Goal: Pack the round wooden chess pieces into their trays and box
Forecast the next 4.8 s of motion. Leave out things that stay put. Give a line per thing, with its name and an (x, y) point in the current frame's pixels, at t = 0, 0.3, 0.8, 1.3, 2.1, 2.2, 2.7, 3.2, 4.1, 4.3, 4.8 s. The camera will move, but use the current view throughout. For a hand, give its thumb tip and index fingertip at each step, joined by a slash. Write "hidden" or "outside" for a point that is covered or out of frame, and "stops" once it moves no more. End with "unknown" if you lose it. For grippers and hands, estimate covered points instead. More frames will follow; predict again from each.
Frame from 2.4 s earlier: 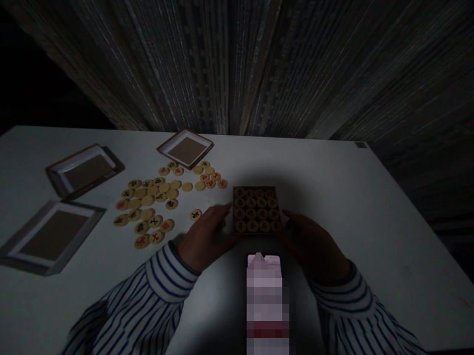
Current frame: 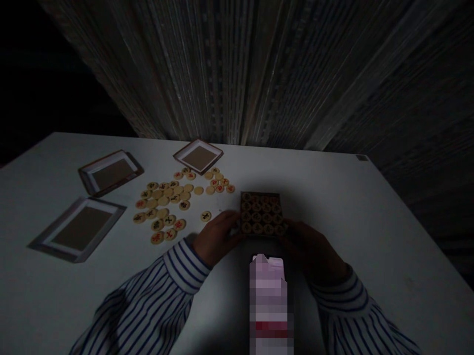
round wooden chess piece with black character: (206, 216) (206, 216) (206, 216) (206, 216) (204, 212) (204, 211) (202, 208) (203, 208) (242, 183) (251, 180) (255, 181)
left hand: (242, 234)/(246, 217) (240, 228)/(239, 218) (188, 200)/(197, 204) (174, 192)/(181, 190) (205, 225)/(206, 214) (205, 224)/(205, 216) (204, 212)/(203, 205) (207, 208)/(197, 209) (240, 181)/(238, 180) (250, 178)/(250, 178) (254, 180)/(254, 182)
right hand: (282, 236)/(278, 220) (285, 229)/(287, 217) (304, 220)/(298, 222) (288, 218)/(284, 213) (238, 207)/(232, 200) (237, 208)/(232, 201) (235, 209)/(230, 203) (239, 210)/(233, 202) (254, 192)/(246, 182) (256, 189)/(250, 180) (256, 191)/(252, 183)

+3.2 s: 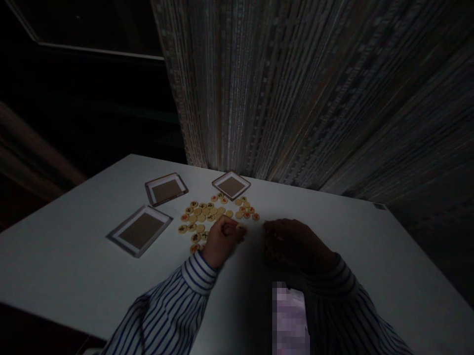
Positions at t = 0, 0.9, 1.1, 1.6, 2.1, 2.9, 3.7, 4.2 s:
round wooden chess piece with black character: (240, 229) (274, 214) (282, 212) (284, 214) (287, 215) (284, 223) hidden hidden
left hand: (247, 229)/(237, 229) (277, 212)/(273, 211) (284, 211)/(282, 211) (287, 213)/(284, 214) (269, 217)/(271, 213) (270, 222)/(270, 223) stops
right hand: (270, 236)/(263, 228) (286, 222)/(279, 214) (289, 221)/(283, 212) (286, 222)/(282, 215) (291, 221)/(288, 218) (287, 228)/(284, 223) (283, 229)/(282, 229) (282, 229)/(282, 229)

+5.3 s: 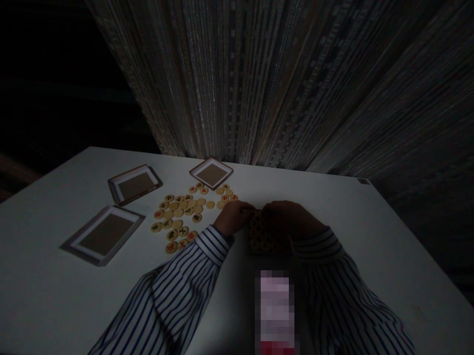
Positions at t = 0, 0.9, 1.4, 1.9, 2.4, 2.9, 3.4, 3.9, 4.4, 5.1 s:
right hand: (268, 216)/(265, 216) (267, 222)/(263, 223) (281, 210)/(275, 206) (282, 213)/(279, 214) (269, 215)/(264, 215) stops

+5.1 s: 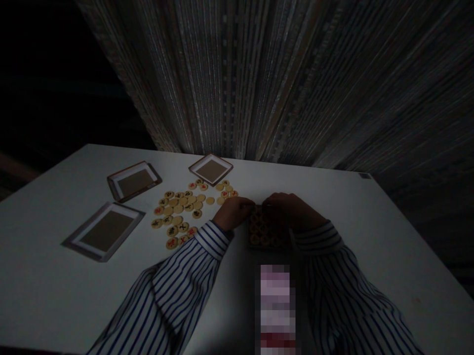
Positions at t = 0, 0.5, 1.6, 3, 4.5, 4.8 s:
left hand: (252, 207)/(256, 207) (251, 207)/(257, 208) (247, 199)/(250, 199) (158, 202)/(164, 202) (138, 216)/(148, 209) (140, 217)/(151, 209)
right hand: (268, 210)/(264, 209) (268, 210)/(264, 209) (277, 197)/(273, 197) (267, 196)/(261, 190) (178, 231)/(185, 225) (179, 232)/(185, 225)

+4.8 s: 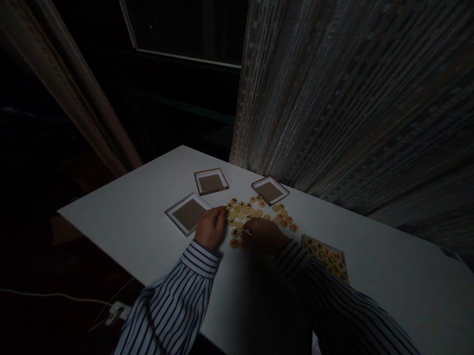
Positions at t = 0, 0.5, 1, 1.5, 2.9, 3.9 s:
round wooden chess piece with black character: (247, 232) (247, 229) (248, 221) (247, 222) (278, 235) (315, 243)
left hand: (223, 212)/(228, 208) (226, 213)/(229, 209) (233, 214)/(234, 211) (245, 223)/(246, 217) (282, 243)/(274, 231) (324, 247)/(310, 241)
right hand: (244, 236)/(246, 232) (245, 233)/(248, 232) (248, 226)/(249, 221) (248, 228)/(246, 222) (285, 242)/(277, 235) (323, 250)/(311, 244)

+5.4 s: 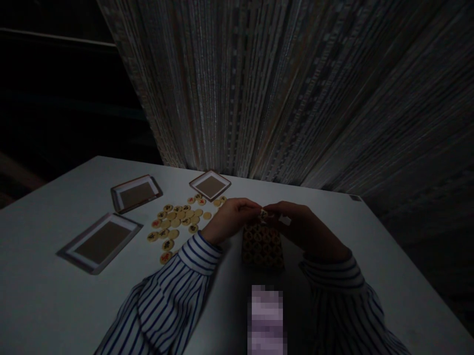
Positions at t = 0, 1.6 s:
round wooden chess piece with black character: (264, 214) (269, 222)
left hand: (262, 213)/(263, 213) (249, 219)/(254, 216)
right hand: (268, 223)/(260, 213) (273, 227)/(267, 225)

